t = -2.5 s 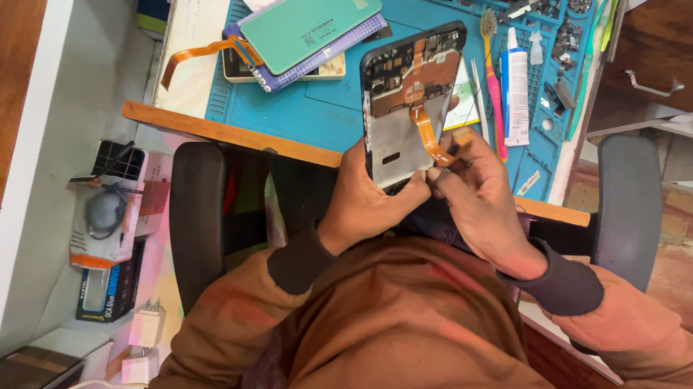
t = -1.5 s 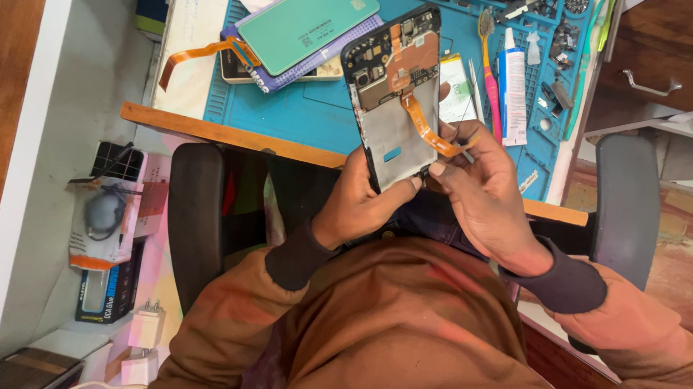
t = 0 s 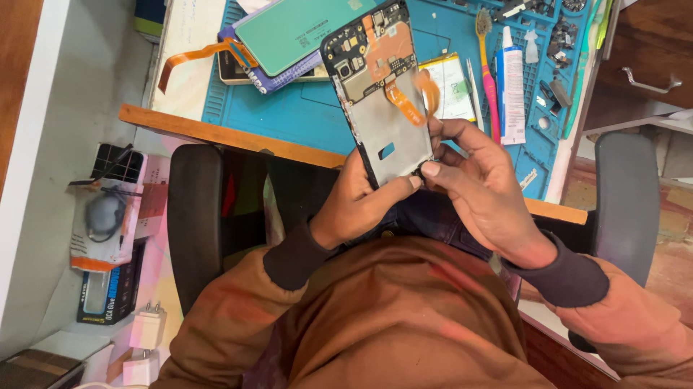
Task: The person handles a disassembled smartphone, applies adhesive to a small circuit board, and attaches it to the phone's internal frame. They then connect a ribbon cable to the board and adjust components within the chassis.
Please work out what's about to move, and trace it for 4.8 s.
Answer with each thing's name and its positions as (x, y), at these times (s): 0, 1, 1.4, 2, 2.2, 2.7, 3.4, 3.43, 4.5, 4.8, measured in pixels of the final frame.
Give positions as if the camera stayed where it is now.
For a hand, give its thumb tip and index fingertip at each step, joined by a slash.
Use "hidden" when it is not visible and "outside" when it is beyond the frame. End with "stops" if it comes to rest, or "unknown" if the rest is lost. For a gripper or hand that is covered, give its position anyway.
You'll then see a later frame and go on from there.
disassembled smartphone chassis: (381, 97) (376, 97) (376, 101) (366, 101) (363, 103) (364, 103) (374, 107) (374, 107) (383, 111) (382, 113)
left hand: (411, 182)/(417, 148) (412, 185)/(416, 143) (405, 174)/(416, 115) (394, 167)/(412, 92) (394, 169)/(414, 106) (395, 170)/(412, 110) (402, 170)/(412, 99) (402, 170)/(412, 99) (419, 151)/(431, 119) (415, 159)/(433, 128)
right hand: (430, 168)/(427, 131) (434, 170)/(433, 136) (439, 153)/(434, 139) (432, 163)/(430, 144) (430, 166)/(430, 149) (430, 162)/(432, 147) (433, 158)/(430, 139) (433, 158)/(429, 140) (442, 163)/(433, 163) (440, 155)/(428, 154)

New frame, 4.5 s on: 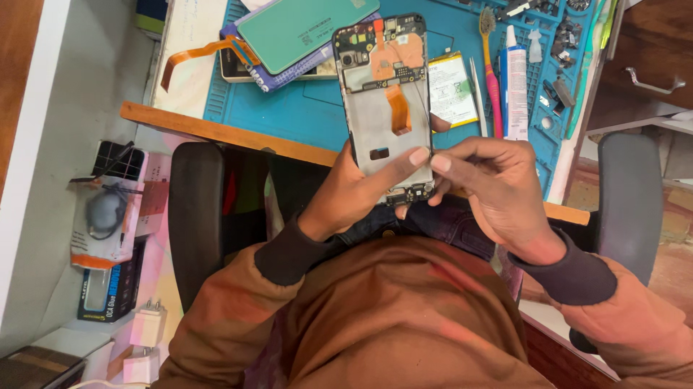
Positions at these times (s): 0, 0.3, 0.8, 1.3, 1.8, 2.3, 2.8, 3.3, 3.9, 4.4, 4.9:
disassembled smartphone chassis: (386, 110) (385, 112) (385, 121) (396, 116) (383, 115) (390, 125) (394, 132) (400, 140) stops
left hand: (422, 151)/(434, 118) (418, 159)/(435, 127) (332, 44)/(398, 13) (367, 41)/(418, 24) (350, 40)/(398, 19) (356, 47)/(413, 31) (369, 53)/(427, 39) (389, 59)/(437, 51) (431, 96)/(440, 69) (431, 100)/(441, 71) (436, 103)/(446, 75)
right hand: (444, 163)/(436, 162) (442, 155)/(430, 154) (435, 157)/(421, 152) (437, 128)/(421, 136) (425, 103)/(408, 130) (448, 119)/(420, 115) (433, 142)/(420, 138) (444, 130)/(424, 137) (448, 126)/(432, 154) (448, 126)/(431, 151) (447, 124)/(430, 144)

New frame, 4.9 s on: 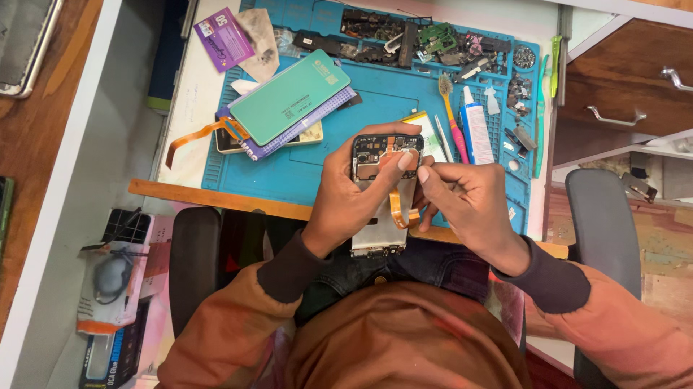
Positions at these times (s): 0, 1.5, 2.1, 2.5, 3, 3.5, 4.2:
left hand: (407, 157)/(414, 132) (414, 170)/(421, 146) (407, 157)/(414, 125) (408, 162)/(414, 135) (417, 170)/(422, 138) (406, 156)/(415, 127) (410, 158)/(421, 133)
right hand: (423, 173)/(411, 191) (427, 179)/(417, 196) (435, 156)/(432, 138) (432, 160)/(432, 139) (432, 170)/(433, 146) (432, 160)/(430, 140) (433, 157)/(434, 147)

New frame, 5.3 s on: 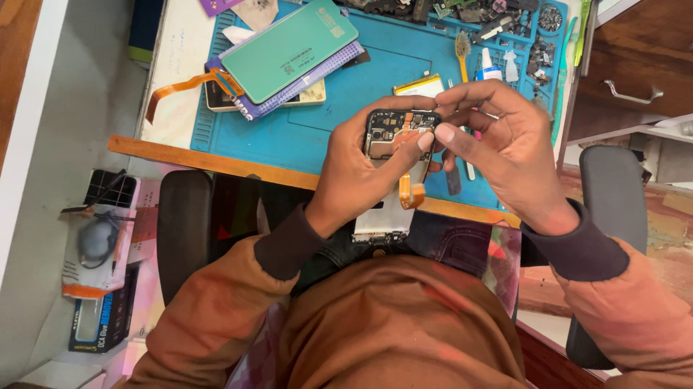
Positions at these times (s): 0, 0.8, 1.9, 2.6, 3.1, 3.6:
left hand: (427, 139)/(429, 105) (431, 147)/(435, 104) (428, 153)/(430, 93) (428, 151)/(431, 92) (427, 148)/(433, 112) (425, 158)/(428, 130)
right hand: (443, 132)/(443, 102) (447, 134)/(451, 101) (445, 138)/(444, 107) (451, 139)/(445, 115) (441, 146)/(435, 119) (434, 160)/(430, 129)

